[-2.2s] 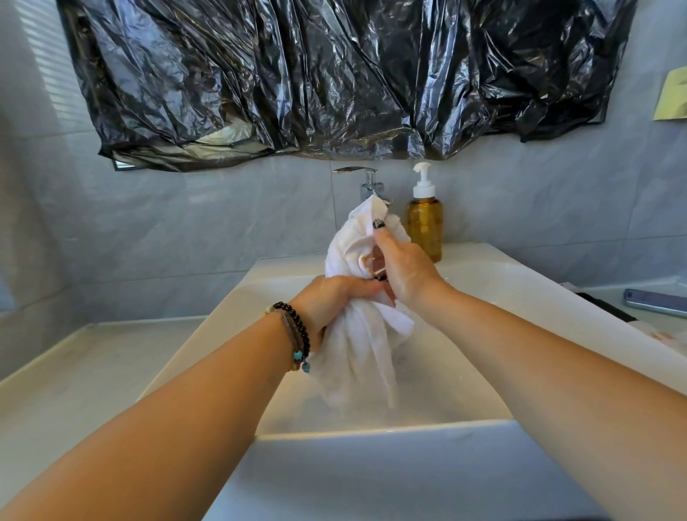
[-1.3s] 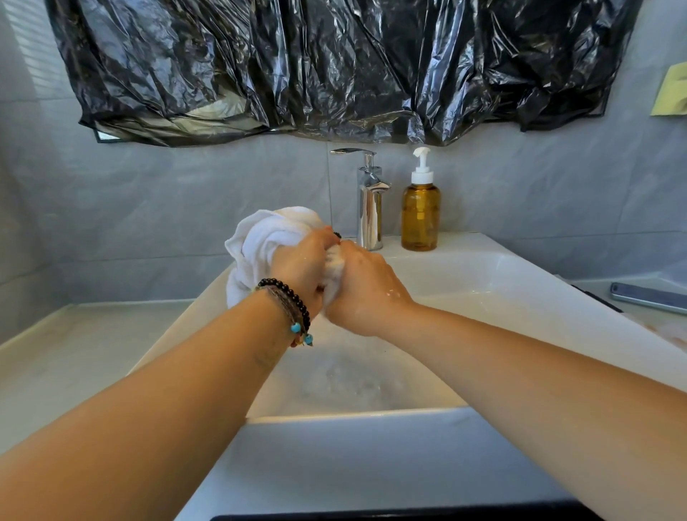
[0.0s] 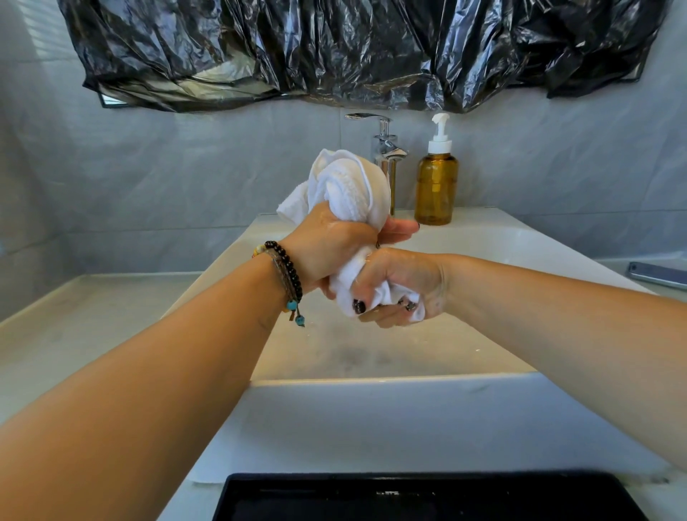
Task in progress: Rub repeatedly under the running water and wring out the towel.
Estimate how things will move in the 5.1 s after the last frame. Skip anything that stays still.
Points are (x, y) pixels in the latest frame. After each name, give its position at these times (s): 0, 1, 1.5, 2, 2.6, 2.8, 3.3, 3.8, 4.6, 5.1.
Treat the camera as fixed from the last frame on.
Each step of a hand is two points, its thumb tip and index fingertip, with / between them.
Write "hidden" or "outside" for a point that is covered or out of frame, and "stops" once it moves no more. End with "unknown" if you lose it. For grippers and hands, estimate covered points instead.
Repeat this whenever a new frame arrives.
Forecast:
white towel: (352, 206) (314, 262) (371, 241) (402, 280) (349, 202) (342, 183) (335, 190) (298, 216) (408, 228) (383, 271)
left hand: (372, 246)/(399, 228) (371, 241)/(390, 252) (355, 260)/(350, 238) (368, 233)/(369, 194) (343, 224)/(333, 213) (335, 206)/(324, 200) (330, 219)/(322, 208) (272, 233)/(287, 234) (407, 250)/(391, 209) (317, 197)/(333, 186)
right hand: (357, 307)/(349, 305) (345, 238)/(361, 162) (375, 258)/(383, 246) (377, 268)/(379, 259) (339, 271)/(360, 223) (345, 251)/(361, 217) (367, 240)/(378, 228) (381, 207)/(379, 190) (425, 174)/(421, 182) (447, 207)/(457, 221)

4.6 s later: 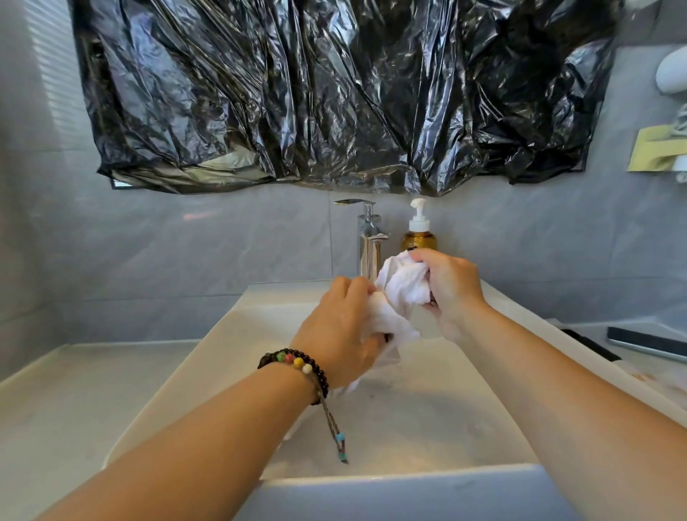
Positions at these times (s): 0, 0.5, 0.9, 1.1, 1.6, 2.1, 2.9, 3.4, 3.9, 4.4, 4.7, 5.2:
white towel: (392, 306) (370, 348) (351, 354) (349, 346) (344, 369) (346, 362) (359, 315) (307, 297) (318, 303) (318, 305) (313, 318) (326, 386)
left hand: (391, 329)/(376, 289) (307, 277)/(322, 267) (302, 268)/(320, 276) (337, 251)/(340, 279) (330, 260)/(344, 270) (258, 246)/(272, 265) (349, 307)/(327, 283) (299, 278)/(271, 268) (312, 283)/(283, 267) (314, 285)/(284, 267) (325, 294)/(307, 286) (369, 374)/(359, 357)
right hand: (406, 256)/(403, 262) (428, 284)/(438, 298) (332, 281)/(362, 297) (343, 240)/(357, 262) (329, 236)/(342, 275) (323, 282)/(339, 308) (384, 264)/(374, 278) (386, 378)/(366, 379) (391, 337)/(384, 350) (388, 337)/(380, 341) (337, 344)/(342, 248) (372, 326)/(339, 293)

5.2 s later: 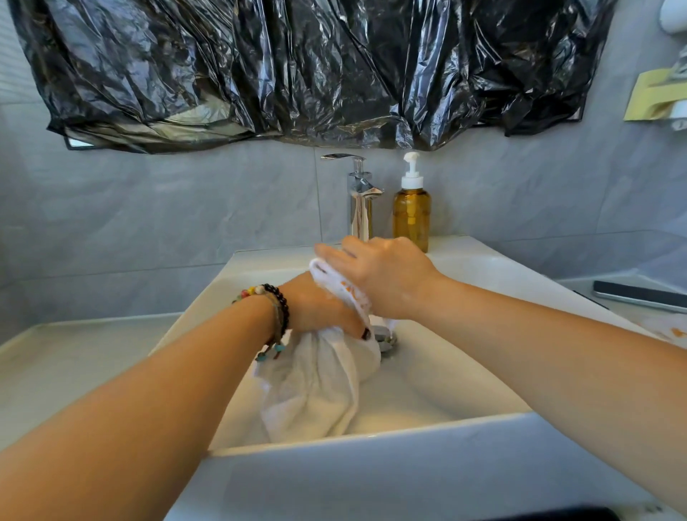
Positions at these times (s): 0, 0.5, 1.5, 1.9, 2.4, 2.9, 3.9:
white towel: (322, 349) (335, 348) (327, 286) (325, 278) (320, 272) (300, 251) (284, 211)
left hand: (366, 334)/(356, 318) (361, 313)/(353, 303) (332, 256)/(312, 224) (333, 238)/(308, 212) (325, 233)/(303, 209) (309, 213)/(312, 227) (302, 201)/(297, 197)
right hand: (367, 287)/(331, 254) (358, 287)/(348, 260) (333, 335)/(333, 314) (332, 328)/(326, 320) (334, 291)/(347, 297) (286, 325)/(325, 199) (310, 278)/(359, 172)

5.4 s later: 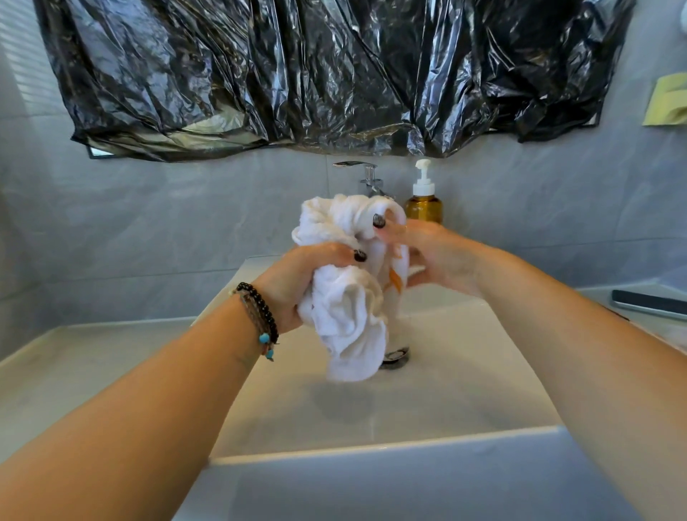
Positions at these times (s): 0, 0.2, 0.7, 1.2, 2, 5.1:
white towel: (349, 281) (373, 313) (385, 338) (384, 334) (326, 238) (350, 275)
left hand: (364, 267)/(369, 261) (384, 297)/(394, 282) (409, 318)/(403, 302) (407, 305)/(402, 298) (341, 248)/(336, 232) (362, 260)/(362, 245)
right hand: (363, 239)/(362, 251) (355, 248)/(346, 208) (350, 243)/(368, 256) (358, 234)/(368, 254) (308, 316)/(323, 282) unknown

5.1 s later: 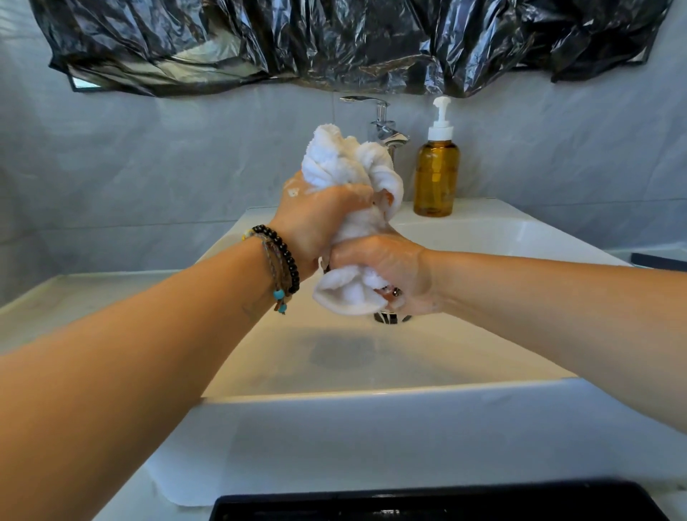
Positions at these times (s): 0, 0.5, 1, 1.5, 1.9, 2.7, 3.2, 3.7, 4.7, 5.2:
white towel: (356, 220) (359, 228) (386, 275) (396, 308) (402, 314) (334, 263) (341, 282) (348, 288) (362, 263) (354, 274)
chrome faucet lever: (365, 99) (365, 99) (365, 99) (365, 99) (365, 99) (365, 99) (356, 97) (360, 87) (371, 82) (371, 82)
left hand: (370, 203)/(370, 187) (373, 212)/(374, 198) (405, 254)/(419, 251) (427, 289)/(417, 279) (431, 284)/(418, 277) (382, 234)/(341, 215) (365, 244)/(328, 222) (381, 257)/(348, 227) (355, 195)/(347, 219) (346, 211)/(346, 234)

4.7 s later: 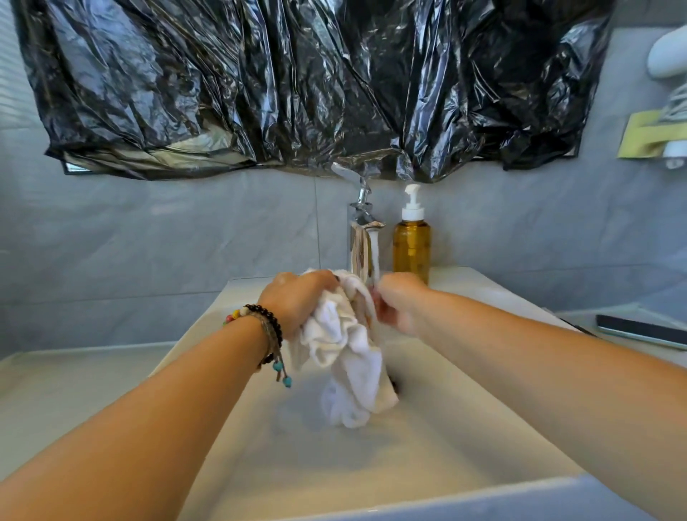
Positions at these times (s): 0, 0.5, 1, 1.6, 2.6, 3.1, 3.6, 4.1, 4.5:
white towel: (346, 342) (337, 351) (394, 352) (458, 366) (423, 358) (425, 364) (412, 361) (379, 369) (388, 362)
left hand: (338, 277)/(330, 296) (329, 290)/(329, 310) (288, 324)/(295, 308) (393, 355)/(397, 342) (389, 277)/(391, 298) (388, 275)/(393, 297) (370, 278)/(364, 267) (347, 308)/(333, 315) (360, 304)/(360, 306)
right hand: (380, 295)/(365, 286) (356, 280)/(351, 304) (391, 298)/(412, 313) (449, 301)/(469, 299) (395, 264)/(399, 271) (410, 255)/(439, 271) (381, 278)/(369, 289) (347, 330)/(360, 321) (389, 274)/(395, 260)

